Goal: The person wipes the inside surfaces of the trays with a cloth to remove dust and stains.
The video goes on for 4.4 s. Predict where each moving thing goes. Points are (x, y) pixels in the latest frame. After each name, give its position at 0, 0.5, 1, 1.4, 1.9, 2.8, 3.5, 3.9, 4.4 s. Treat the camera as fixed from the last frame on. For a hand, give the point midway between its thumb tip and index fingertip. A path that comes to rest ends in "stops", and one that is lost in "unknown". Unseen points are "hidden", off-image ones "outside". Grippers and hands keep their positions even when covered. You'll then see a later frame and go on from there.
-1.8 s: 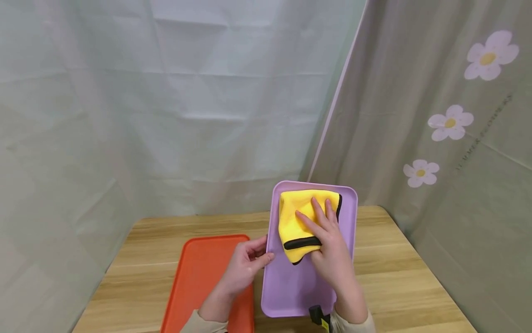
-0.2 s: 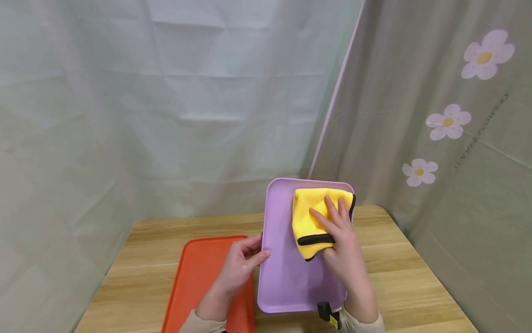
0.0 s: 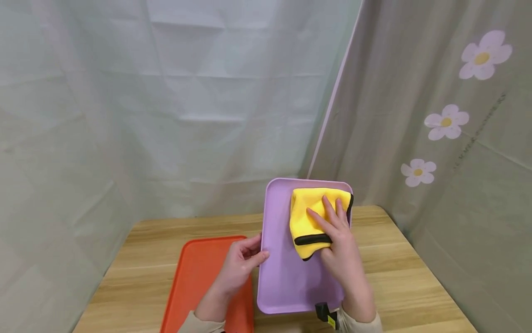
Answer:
purple plastic tray: (303, 246) (303, 245) (305, 244) (306, 243) (304, 246) (302, 244) (301, 238) stops
yellow cloth with black trim: (318, 219) (312, 221) (296, 226) (296, 225) (301, 225) (314, 223) (293, 226) (286, 229) (295, 226)
left hand: (262, 246) (263, 247) (266, 247) (265, 244) (260, 244) (256, 239) (256, 237) stops
right hand: (310, 224) (304, 223) (287, 228) (290, 229) (298, 229) (307, 228) (287, 233) (281, 236) (289, 233)

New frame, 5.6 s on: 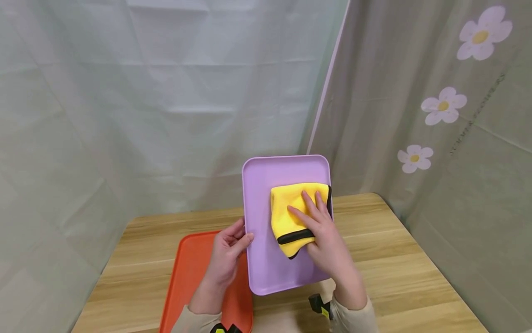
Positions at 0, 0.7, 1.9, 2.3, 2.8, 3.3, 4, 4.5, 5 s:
purple plastic tray: (288, 223) (288, 223) (285, 221) (281, 219) (281, 220) (280, 220) (279, 220) (279, 218) (276, 216)
yellow cloth with black trim: (298, 216) (287, 222) (279, 227) (292, 223) (292, 223) (281, 228) (266, 235) (269, 233) (281, 229)
left hand: (245, 227) (243, 226) (238, 222) (235, 222) (236, 222) (234, 221) (230, 220) stops
right hand: (293, 222) (280, 229) (274, 235) (286, 229) (286, 228) (273, 235) (259, 245) (265, 243) (276, 238)

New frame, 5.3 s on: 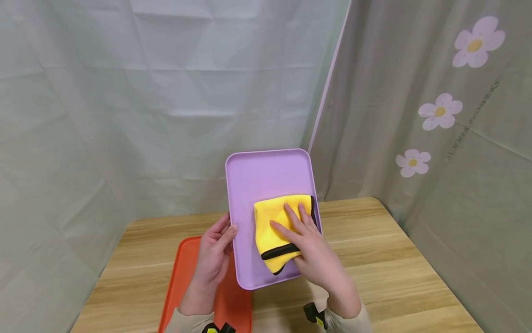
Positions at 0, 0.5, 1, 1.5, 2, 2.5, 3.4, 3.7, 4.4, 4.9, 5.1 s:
yellow cloth with black trim: (284, 229) (287, 229) (286, 230) (268, 240) (264, 243) (264, 244) (283, 238) (287, 237) (284, 240) (273, 248) (267, 251)
right hand: (279, 238) (283, 236) (279, 237) (260, 251) (256, 253) (257, 255) (278, 243) (282, 239) (278, 244) (272, 249) (268, 252)

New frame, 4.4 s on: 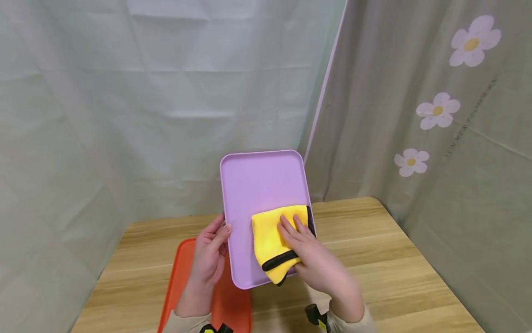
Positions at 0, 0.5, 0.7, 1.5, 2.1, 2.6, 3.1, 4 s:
yellow cloth with black trim: (282, 240) (271, 248) (266, 251) (264, 253) (277, 249) (284, 247) (281, 247) (266, 256)
right hand: (276, 245) (270, 249) (266, 252) (266, 254) (280, 249) (283, 246) (281, 247) (265, 258)

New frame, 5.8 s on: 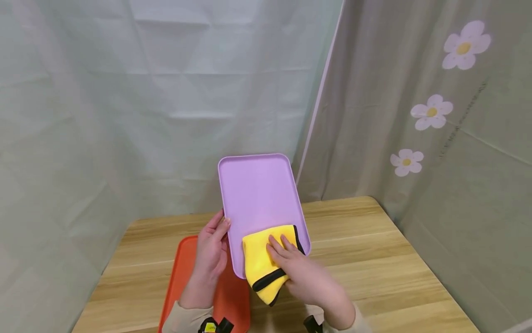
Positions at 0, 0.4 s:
yellow cloth with black trim: (271, 260) (261, 264)
right hand: (271, 260) (260, 264)

